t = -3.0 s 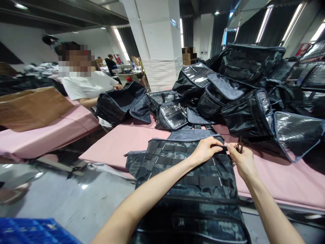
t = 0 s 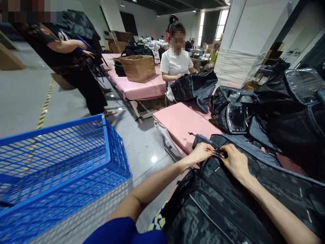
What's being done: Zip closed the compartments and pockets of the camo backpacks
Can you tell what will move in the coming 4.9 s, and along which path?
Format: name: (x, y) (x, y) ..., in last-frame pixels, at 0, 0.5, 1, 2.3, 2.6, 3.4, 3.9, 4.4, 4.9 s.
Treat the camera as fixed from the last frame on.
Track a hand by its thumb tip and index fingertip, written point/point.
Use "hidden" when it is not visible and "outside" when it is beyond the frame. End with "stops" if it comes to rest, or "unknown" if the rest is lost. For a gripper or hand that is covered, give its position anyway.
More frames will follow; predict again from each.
dark camo backpack: (234, 200) (237, 193) (244, 196) (243, 194) (243, 193) (245, 190) (246, 192) (248, 194) (243, 193)
small black thread snips: (220, 154) (255, 146) (257, 149) (246, 150) (246, 149) (245, 151) (244, 152) (265, 161) (236, 150)
left hand: (214, 154)/(214, 156) (215, 155)/(214, 157) (239, 152)/(240, 151) (235, 148)/(238, 147) (235, 148)/(238, 147) (233, 149)/(237, 149) (234, 149)/(237, 150) (238, 148)/(244, 150) (212, 139)/(215, 136)
right hand: (222, 154)/(220, 152) (241, 146)/(243, 150) (246, 150)/(246, 151) (249, 152)/(249, 149) (251, 152)/(251, 149) (251, 153)/(250, 152) (250, 154)/(250, 153) (268, 151)/(263, 150) (227, 150)/(232, 158)

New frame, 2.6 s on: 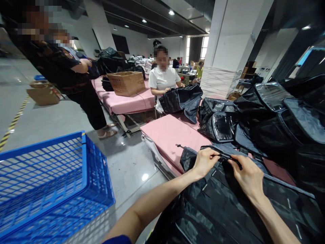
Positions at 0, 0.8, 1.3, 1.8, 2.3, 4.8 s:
dark camo backpack: (229, 205) (230, 202) (231, 203) (232, 206) (226, 206) (240, 192)
small black thread snips: (227, 157) (227, 159) (227, 160) (244, 168) (217, 160) hidden
left hand: (218, 157)/(220, 155) (216, 158)/(220, 158) (218, 158)/(220, 158) (220, 157)/(225, 158) (196, 149)/(199, 146) (216, 145)/(216, 138)
right hand: (232, 159)/(232, 157) (232, 161)/(232, 159) (231, 162)/(232, 161) (244, 157)/(242, 157) (209, 160)/(215, 168) unknown

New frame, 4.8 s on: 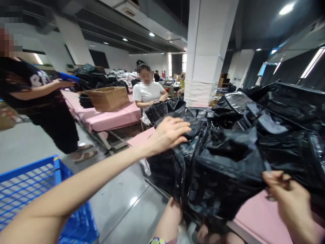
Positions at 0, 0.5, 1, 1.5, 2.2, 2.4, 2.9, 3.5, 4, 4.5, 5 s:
dark camo backpack: (208, 169) (209, 169) (212, 171) (205, 169) (205, 170) (204, 171) (203, 172) (204, 171) (209, 170) (201, 189) (199, 190)
small black thread snips: hidden (285, 202) (285, 173) (256, 190) (260, 192) (262, 192) (258, 157) (242, 152) (268, 156) (260, 160) (268, 165)
left hand: (190, 141)/(192, 137) (236, 151)/(246, 154) (261, 152)/(270, 156) (230, 130)/(234, 129) (234, 151)/(232, 147) (236, 151)/(232, 149) (235, 149)/(232, 150) (233, 149)/(234, 151) (249, 123)/(246, 132) (247, 169)/(238, 165) (239, 160)/(235, 162)

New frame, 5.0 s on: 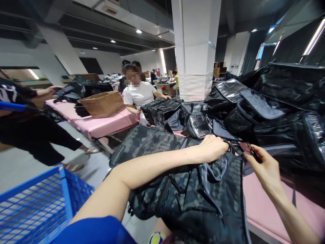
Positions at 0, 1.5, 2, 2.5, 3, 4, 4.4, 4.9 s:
dark camo backpack: (183, 184) (180, 183) (179, 184) (180, 184) (177, 181) (176, 185) (176, 186) (175, 191)
small black thread snips: (254, 153) (245, 166) (243, 169) (229, 160) (247, 169) (230, 162) (230, 163) (232, 170)
left hand: (224, 151)/(221, 153) (222, 154)/(221, 151) (226, 150)/(223, 152) (230, 149)/(223, 151) (232, 159)/(221, 156) (228, 155)/(217, 156) (228, 156)/(218, 157) (228, 163)/(217, 162)
right hand: (244, 153)/(247, 146) (236, 165)/(241, 157) (238, 168)/(241, 158) (228, 158)/(229, 158) (242, 168)/(243, 167) (230, 163)/(234, 163) (229, 162)/(232, 164) (231, 170)/(233, 172)

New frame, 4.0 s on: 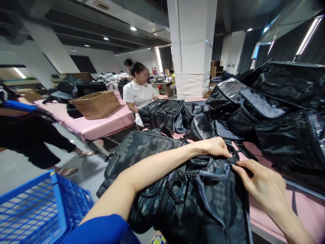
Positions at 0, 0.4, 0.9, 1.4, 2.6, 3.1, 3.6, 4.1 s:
dark camo backpack: (180, 191) (180, 192) (180, 198) (185, 220) (186, 239) outside (171, 242) (232, 170)
small black thread snips: (236, 165) (235, 165) (238, 173) (263, 229) outside outside (298, 235) (241, 114)
left hand: (234, 158)/(223, 158) (234, 159)/(223, 160) (235, 166)/(223, 165) (247, 199)/(241, 199) (235, 232)/(233, 231) outside/(219, 224) (207, 181)/(210, 175) (193, 129)/(195, 128)
right hand: (237, 166)/(240, 165) (235, 164)/(237, 166) (237, 173)/(239, 175) (262, 234)/(262, 228) outside outside/(264, 240) (280, 220)/(277, 207) (221, 116)/(230, 120)

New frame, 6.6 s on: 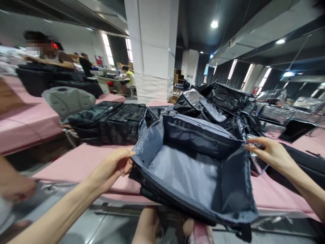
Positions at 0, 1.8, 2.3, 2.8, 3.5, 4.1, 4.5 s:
small black thread snips: (252, 144) hidden (198, 129) (205, 131) (198, 135) (197, 135) (194, 132)
left hand: (140, 152)/(131, 164) (186, 132)/(185, 134) (189, 138)/(184, 136) (188, 138)/(188, 139) (189, 134)/(189, 133) (188, 131)/(188, 132) (186, 131)/(189, 133)

